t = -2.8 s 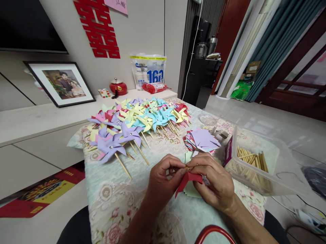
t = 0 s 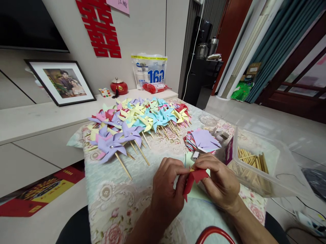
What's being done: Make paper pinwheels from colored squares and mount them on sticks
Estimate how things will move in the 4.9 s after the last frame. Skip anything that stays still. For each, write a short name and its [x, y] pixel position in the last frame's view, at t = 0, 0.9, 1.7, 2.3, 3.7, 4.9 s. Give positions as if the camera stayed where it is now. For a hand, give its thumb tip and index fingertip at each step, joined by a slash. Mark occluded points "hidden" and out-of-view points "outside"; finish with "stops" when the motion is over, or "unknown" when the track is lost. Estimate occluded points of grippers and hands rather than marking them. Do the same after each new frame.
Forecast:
red paper pinwheel on a wooden stick: [194, 178] [189, 171] [182, 159] [181, 164] [182, 161] [173, 156]
left hand: [185, 173]/[192, 175] [189, 174]/[185, 174] [184, 163]/[180, 160] [184, 166]/[180, 167] [184, 179]/[185, 173] [185, 166]/[182, 159]
right hand: [201, 172]/[196, 170] [192, 168]/[193, 169] [193, 157]/[188, 150] [188, 163]/[186, 158] [193, 165]/[177, 162] [191, 164]/[188, 153]

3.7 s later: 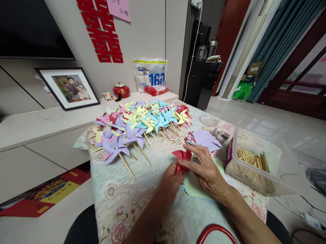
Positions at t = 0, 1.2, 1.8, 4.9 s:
red paper pinwheel on a wooden stick: [182, 160] [176, 154] [171, 152] [151, 132]
left hand: [185, 178]/[186, 172] [186, 165]/[182, 158] [180, 161]/[178, 155] [188, 171]/[186, 170]
right hand: [193, 164]/[178, 161] [191, 163]/[188, 152] [180, 169]/[182, 174] [173, 191]/[166, 193]

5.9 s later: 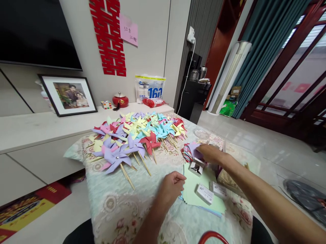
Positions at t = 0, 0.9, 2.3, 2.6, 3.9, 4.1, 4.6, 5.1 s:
lavender paper square: [196, 150] [198, 152] [188, 164] [186, 166] [162, 204] [160, 199] [160, 197] [158, 196]
left hand: [183, 183]/[185, 181] [183, 182]/[185, 181] [184, 169]/[180, 164] [181, 169]/[178, 165] [152, 222]/[158, 211] [155, 215]/[157, 212] [151, 204]/[150, 210] [152, 209]/[159, 200]
right hand: [205, 158]/[200, 156] [204, 150]/[202, 153] [188, 163]/[185, 160] [187, 165]/[186, 162] [172, 204]/[167, 209] [169, 203]/[163, 200] [168, 193]/[161, 180] [166, 193]/[161, 190]

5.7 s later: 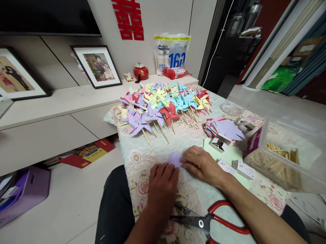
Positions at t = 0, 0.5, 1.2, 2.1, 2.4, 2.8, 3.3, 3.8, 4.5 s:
lavender paper square: [176, 160] [175, 161] [174, 164] [186, 172] [186, 164] [185, 165] stops
left hand: [173, 173]/[179, 170] [169, 173]/[176, 173] [171, 170]/[162, 152] [180, 169]/[179, 165] [187, 172]/[177, 158] [189, 168]/[184, 161] [189, 168]/[185, 164] [184, 165]/[184, 168] [187, 167]/[184, 167]
right hand: [183, 164]/[181, 164] [183, 162]/[177, 155] [183, 164]/[179, 147] [184, 167]/[179, 151] [187, 158]/[185, 149] stops

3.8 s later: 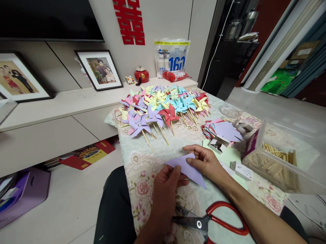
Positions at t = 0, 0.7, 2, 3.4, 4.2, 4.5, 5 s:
lavender paper square: [186, 167] [186, 167] [185, 169] [179, 170] [182, 164] [184, 164] [184, 171]
left hand: [182, 165]/[183, 169] [185, 167]/[182, 168] [185, 169]/[182, 168] [180, 195]/[183, 178] [170, 180]/[167, 167] [184, 167]/[181, 164] [178, 167]/[179, 166]
right hand: [185, 160]/[182, 151] [185, 159]/[182, 150] [183, 163]/[180, 154] [181, 165]/[176, 155] [183, 158]/[181, 147] [184, 157]/[182, 147] [187, 164]/[184, 164]

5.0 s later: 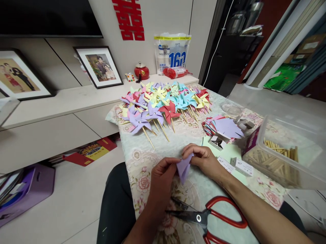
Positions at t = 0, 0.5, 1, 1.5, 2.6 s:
lavender paper square: [184, 167] [181, 164] [184, 165] [185, 163] [170, 202]
left hand: [178, 163]/[179, 162] [179, 164]/[175, 158] [180, 163]/[177, 159] [179, 162]/[180, 163] [169, 206]/[168, 204]
right hand: [187, 160]/[184, 160] [187, 153]/[180, 147] [183, 158]/[180, 142] [183, 157]/[183, 157] [208, 228]/[203, 219]

